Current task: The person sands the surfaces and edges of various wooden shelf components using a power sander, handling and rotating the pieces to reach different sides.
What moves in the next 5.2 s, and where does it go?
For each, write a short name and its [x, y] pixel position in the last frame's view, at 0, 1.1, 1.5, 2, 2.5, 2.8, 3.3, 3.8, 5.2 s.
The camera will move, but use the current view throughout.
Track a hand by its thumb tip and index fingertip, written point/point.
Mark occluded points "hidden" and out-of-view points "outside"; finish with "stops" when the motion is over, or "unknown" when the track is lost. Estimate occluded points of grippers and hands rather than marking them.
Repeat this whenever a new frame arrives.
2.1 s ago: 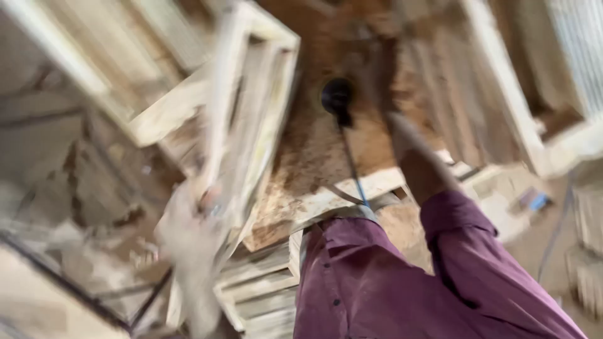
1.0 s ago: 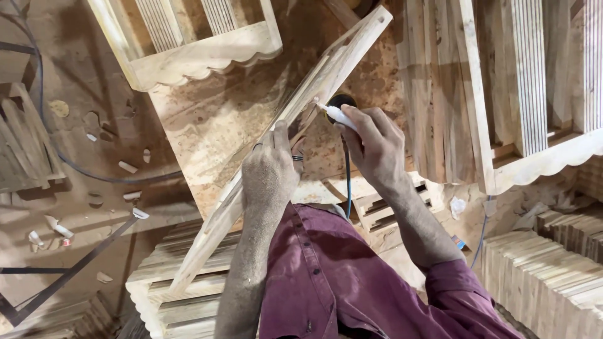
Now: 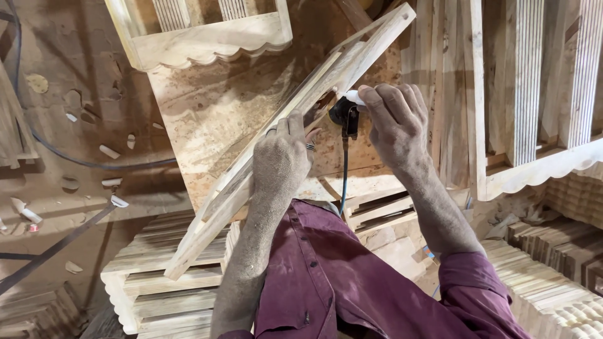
slatted wooden shelf frame: [287, 137] [300, 117] [309, 104] [287, 115] [263, 118] [266, 114] [265, 117] [264, 118] [296, 93]
black and yellow power sander: [344, 114] [344, 114] [359, 89] [406, 86] [319, 67] [325, 61] [340, 48] [310, 66] [385, 151]
small white glue bottle: [354, 97] [414, 53] [408, 42] stops
left hand: [297, 138]/[290, 113] [303, 151]/[268, 144] [311, 140]/[275, 143] [273, 137]/[264, 140] [264, 128]/[256, 132] [262, 136]/[249, 129] [255, 140]/[247, 135] [261, 141]/[247, 132] [303, 118]/[275, 81]
right hand: [364, 98]/[363, 89] [389, 64]/[387, 66] [348, 97]/[371, 85] [390, 97]/[430, 77] [322, 67]/[331, 37] [328, 63]/[339, 38] [340, 45]/[352, 15] [311, 70]/[316, 40] [375, 149]/[411, 137]

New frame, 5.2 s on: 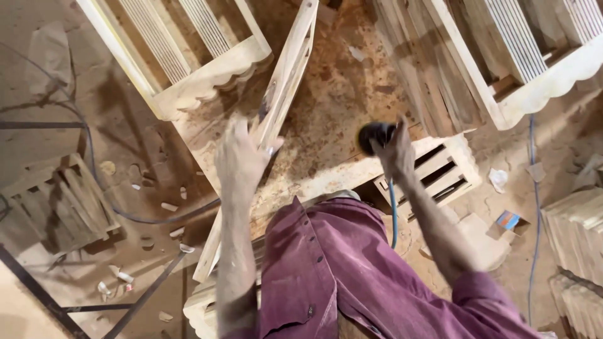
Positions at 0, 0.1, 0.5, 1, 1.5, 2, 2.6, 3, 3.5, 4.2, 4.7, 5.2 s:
slatted wooden shelf frame: [267, 122] [277, 115] [274, 115] [153, 75] [200, 65] [211, 63] [191, 44] [196, 42] [183, 11] [186, 33] [154, 68] [162, 49]
black and yellow power sander: [376, 138] [378, 155] [399, 147] [406, 39] outside outside outside outside outside outside outside [150, 12]
left hand: [281, 140]/[246, 121] [296, 104]/[254, 77] outside/[282, 1] [93, 176]/[111, 126] [175, 154]/[140, 145] [169, 159]/[110, 155] [154, 144]/[121, 131] [161, 134]/[128, 122] [157, 124]/[125, 112] [171, 121]/[144, 111] [155, 118]/[124, 105] [159, 121]/[124, 109]
right hand: [371, 141]/[399, 116] [373, 156]/[400, 133] [397, 150]/[433, 133] [426, 46]/[457, 11] outside outside outside outside unknown

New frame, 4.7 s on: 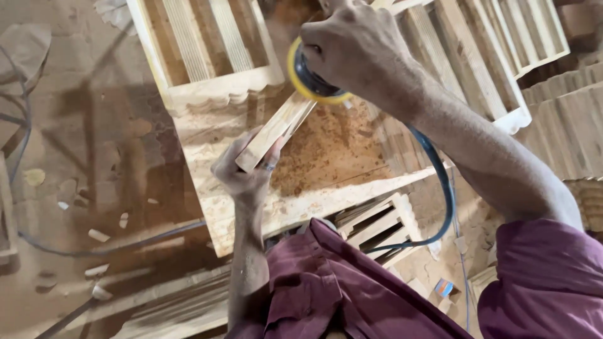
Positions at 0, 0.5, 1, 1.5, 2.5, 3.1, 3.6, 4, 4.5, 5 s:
slatted wooden shelf frame: [296, 109] [311, 99] [284, 122] [333, 70] [313, 113] [333, 81] [305, 50] [301, 87] [298, 82] [337, 72]
black and yellow power sander: [318, 73] [307, 77] [295, 82] [246, 163] [338, 64] outside [227, 110] [367, 9] [431, 112] [448, 163]
left hand: [279, 142]/[260, 129] [280, 145]/[260, 131] [278, 147]/[257, 126] [293, 155]/[260, 141] [280, 169]/[260, 160] [269, 168]/[247, 148] [273, 158]/[246, 140] [252, 151]/[229, 133] [334, 44]/[312, 8] [430, 77]/[410, 70]

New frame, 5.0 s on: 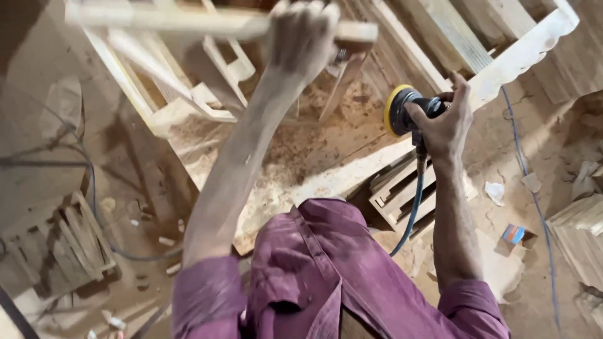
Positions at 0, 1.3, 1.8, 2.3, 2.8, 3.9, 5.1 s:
slatted wooden shelf frame: [236, 57] [246, 150] [250, 154] [231, 154] [233, 154] [248, 150] [243, 118]
black and yellow power sander: [411, 111] [235, 117] [328, 67] [175, 190] [159, 205] [314, 54] [286, 95]
left hand: [344, 23]/[319, 22] [144, 204]/[166, 213] [150, 219]/[158, 215] [140, 227]/[163, 219] [149, 229]/[171, 219] [161, 227]/[171, 223] [163, 202]/[173, 202]
right hand: [409, 106]/[451, 73] [240, 118]/[249, 129] [312, 49]/[316, 42] [182, 209]/[171, 185] [170, 222]/[156, 202] [298, 43]/[300, 36] [285, 99]/[297, 69]

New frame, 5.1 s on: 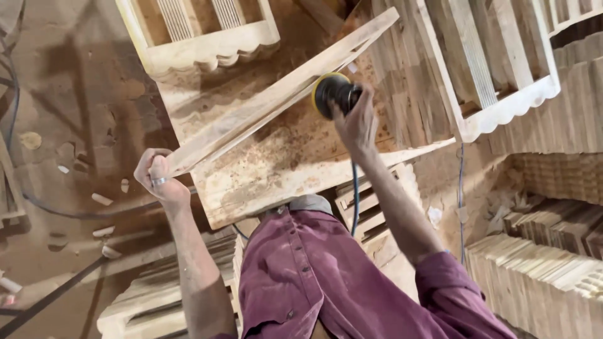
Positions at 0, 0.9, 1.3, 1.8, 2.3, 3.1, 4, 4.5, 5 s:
slatted wooden shelf frame: [281, 99] [237, 134] [237, 137] [260, 117] [278, 109] [252, 138] [239, 122] [256, 121] [239, 127]
black and yellow power sander: [335, 96] [288, 112] [230, 165] [248, 143] [352, 88] [281, 134] [301, 108] [320, 107] [278, 136]
left hand: [159, 161]/[168, 161] [159, 184]/[177, 186] [167, 181]/[185, 166] [177, 160]/[194, 157] [170, 175]/[187, 166] [163, 198]/[183, 189] [128, 168]/[140, 181] [144, 179]/[126, 182] [150, 164]/[162, 169]
right hand: [331, 99]/[360, 77] [284, 118]/[311, 90] [234, 170]/[253, 144] [252, 158]/[271, 134] [345, 95]/[375, 77] [279, 135]/[296, 120] [298, 121]/[316, 110] [313, 107]/[327, 96] [276, 143]/[292, 122]

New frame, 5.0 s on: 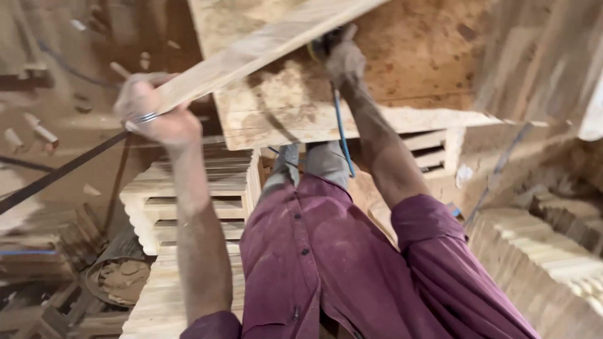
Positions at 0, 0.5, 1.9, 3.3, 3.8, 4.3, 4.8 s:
slatted wooden shelf frame: [273, 42] [256, 47] [308, 15] [310, 49] [238, 35] [171, 59] outside
black and yellow power sander: [326, 44] [246, 81] [279, 67] [348, 58] [337, 65] [325, 73] [313, 80]
left hand: [145, 85]/[166, 87] [89, 77]/[124, 83] [98, 73]/[138, 78] [216, 75]/[210, 68] [358, 4]/outside outside outside
right hand: [321, 55]/[348, 28] [245, 87]/[256, 66] [272, 87]/[290, 63] [297, 19]/outside [238, 52]/[255, 26] [250, 80]/[264, 59] [303, 73]/[323, 62]

